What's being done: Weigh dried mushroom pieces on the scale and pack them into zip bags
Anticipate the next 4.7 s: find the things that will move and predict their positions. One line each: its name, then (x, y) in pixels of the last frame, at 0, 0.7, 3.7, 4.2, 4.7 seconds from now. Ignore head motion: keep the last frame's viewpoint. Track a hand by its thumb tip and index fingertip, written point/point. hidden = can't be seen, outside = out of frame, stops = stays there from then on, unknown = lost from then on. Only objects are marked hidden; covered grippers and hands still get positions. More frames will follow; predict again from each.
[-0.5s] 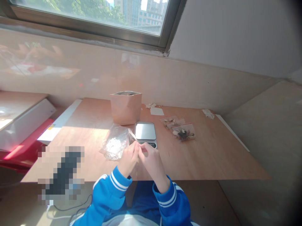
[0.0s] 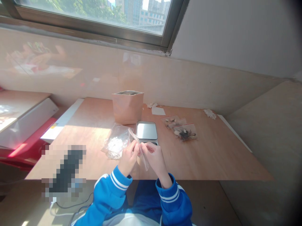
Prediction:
clear zip bag: (140, 148) (140, 150) (127, 139) stops
right hand: (141, 144)/(139, 152) (139, 145)/(140, 150) (125, 137)/(127, 133) (128, 139)/(124, 133) (128, 135)/(126, 135)

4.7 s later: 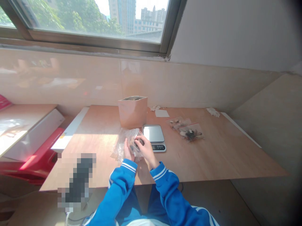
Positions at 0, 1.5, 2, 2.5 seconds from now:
handful of dried mushroom pieces: (138, 143) (138, 104) (139, 99) (143, 104)
right hand: (137, 140)/(134, 139) (137, 101)/(136, 99) (138, 99)/(136, 98) (136, 103)/(139, 107)

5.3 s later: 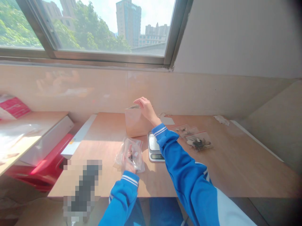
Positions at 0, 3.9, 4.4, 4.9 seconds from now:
clear zip bag: (133, 154) (148, 153) (158, 150) (150, 154)
left hand: (127, 150)/(131, 145) (142, 149)/(143, 150) (141, 151)/(140, 151) (124, 154)/(121, 153)
right hand: (139, 103)/(134, 105) (158, 139)/(154, 141) (151, 155)/(153, 148) (193, 145)/(197, 142)

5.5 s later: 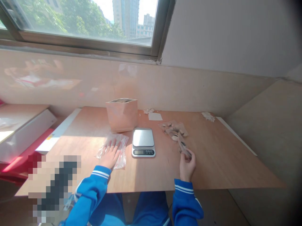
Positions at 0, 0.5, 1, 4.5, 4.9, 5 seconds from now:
clear zip bag with dark and pale mushroom pieces: (184, 148) (127, 159) (129, 160) (115, 147) (113, 145) (113, 145)
handful of dark and pale dried mushroom pieces: (185, 151) (129, 157) hidden (119, 99) (116, 101) (115, 100)
left hand: (119, 151)/(120, 144) (123, 152)/(122, 156) (131, 154)/(131, 158) (112, 142)/(118, 137) (114, 141)/(119, 136) (115, 142)/(118, 136)
right hand: (182, 152)/(185, 148) (138, 162)/(131, 159) (137, 163)/(133, 158) (120, 97)/(125, 96) (116, 103)/(118, 101) (115, 104)/(118, 101)

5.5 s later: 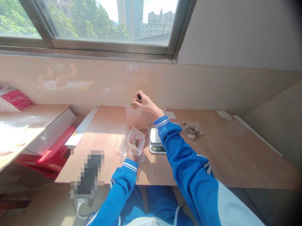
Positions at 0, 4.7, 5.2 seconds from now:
small bunch of brown dried mushroom slices: (135, 143) (138, 136) (139, 134)
right hand: (133, 102)/(136, 100) (138, 141)/(135, 139) (139, 137)/(136, 136)

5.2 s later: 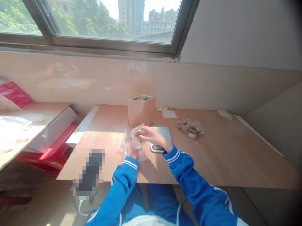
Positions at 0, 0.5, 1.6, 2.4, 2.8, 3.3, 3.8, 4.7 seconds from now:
clear zip bag with dark and pale mushroom pieces: hidden (138, 137) (138, 135) (160, 146) (164, 149) (154, 144) (148, 143) (148, 143)
clear zip bag with pale mushroom slices: (194, 131) (194, 131) (194, 131) (194, 131) (194, 131) (196, 130) (197, 134) (155, 150)
small bunch of brown dried mushroom slices: (140, 132) (143, 95) hidden hidden hidden hidden hidden hidden
right hand: (140, 136)/(137, 135) (144, 93)/(144, 91) (144, 100)/(140, 99) (160, 138)/(155, 132) (161, 135)/(159, 135) (187, 137)/(189, 131) (194, 137)/(192, 137) (152, 165)/(148, 157)

